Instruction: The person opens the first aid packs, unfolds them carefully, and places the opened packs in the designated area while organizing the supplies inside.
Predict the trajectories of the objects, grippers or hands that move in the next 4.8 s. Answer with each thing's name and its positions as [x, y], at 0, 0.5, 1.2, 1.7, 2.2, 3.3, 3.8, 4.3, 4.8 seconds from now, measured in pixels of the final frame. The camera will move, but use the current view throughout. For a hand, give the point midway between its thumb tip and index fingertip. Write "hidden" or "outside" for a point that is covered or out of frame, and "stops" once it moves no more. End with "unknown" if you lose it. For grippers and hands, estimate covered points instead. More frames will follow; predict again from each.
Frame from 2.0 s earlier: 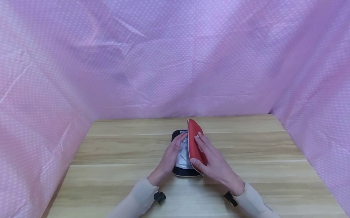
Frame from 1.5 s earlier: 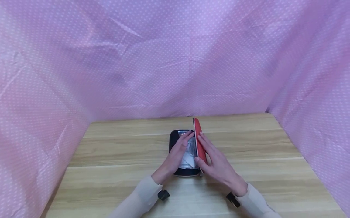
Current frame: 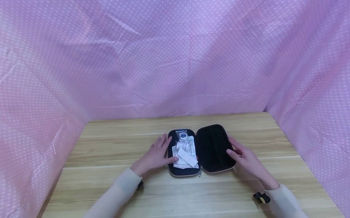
white wrapped adhesive bandage strip: [187, 157] [187, 157] [187, 157] [187, 157] [186, 156] [189, 153] [207, 149] [219, 149] [224, 153]
right hand: [228, 146] [229, 152] [229, 149] [206, 146] [187, 156] [191, 154] [208, 146] [218, 147] [225, 152]

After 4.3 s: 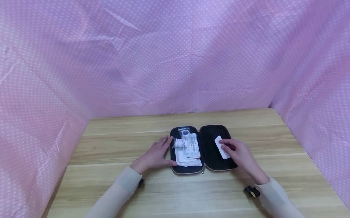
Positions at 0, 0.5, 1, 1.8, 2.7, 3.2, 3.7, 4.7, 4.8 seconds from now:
white wrapped adhesive bandage strip: [222, 147] [227, 151] [226, 155] [222, 156] [217, 157] [213, 158] stops
right hand: [221, 145] [228, 150] [225, 154] [224, 155] [222, 155] [220, 155] [221, 153] [203, 139] [201, 137]

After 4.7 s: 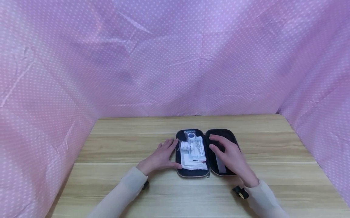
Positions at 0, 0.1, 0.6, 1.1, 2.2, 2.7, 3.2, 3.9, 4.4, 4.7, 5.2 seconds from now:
tape roll in clear wrapper: [191, 136] [191, 136] [191, 136] [191, 136] [192, 135] [195, 130] [200, 133] [186, 134] [187, 137] stops
right hand: [210, 142] [208, 140] [199, 131] [194, 128] [191, 132] [196, 128] [201, 132] [185, 133] [194, 132] [198, 139] [201, 144]

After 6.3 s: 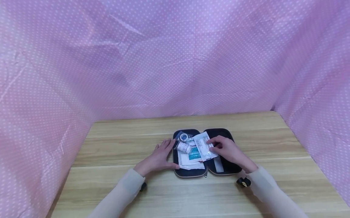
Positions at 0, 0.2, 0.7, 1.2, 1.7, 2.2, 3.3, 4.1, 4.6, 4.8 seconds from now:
white printed sachet: [206, 146] [210, 145] [220, 143] [229, 142] [232, 144] [228, 142] [224, 143] [217, 145] [215, 144] [214, 143]
right hand: [208, 148] [214, 146] [224, 144] [233, 143] [235, 145] [230, 143] [228, 143] [222, 143] [222, 139] [222, 139]

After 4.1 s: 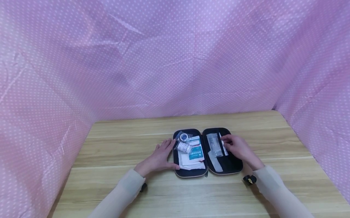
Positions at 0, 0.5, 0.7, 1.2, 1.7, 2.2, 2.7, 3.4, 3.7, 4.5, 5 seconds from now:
white printed sachet: [217, 145] [214, 143] [213, 143] [210, 138] stops
teal and white sachet: [195, 148] [195, 148] [195, 148] [195, 148] [195, 148] [196, 148] [200, 147] [208, 145] [213, 142] [226, 140] [232, 140]
right hand: [223, 143] [222, 139] [223, 139] [214, 139] [201, 144] [199, 146] [203, 145] [210, 145] [215, 143] [231, 140] [237, 139]

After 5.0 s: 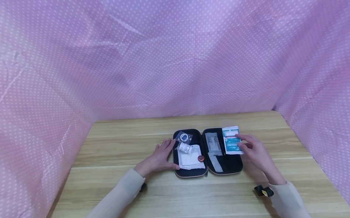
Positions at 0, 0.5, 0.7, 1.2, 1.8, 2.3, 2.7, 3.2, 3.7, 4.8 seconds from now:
teal and white sachet: [232, 140] [233, 141] [232, 140] [230, 141] [229, 142] [229, 142] [228, 142] [225, 143] [220, 144] [215, 143]
right hand: [238, 140] [239, 140] [237, 140] [235, 140] [233, 141] [233, 141] [231, 141] [229, 142] [226, 141] [222, 140]

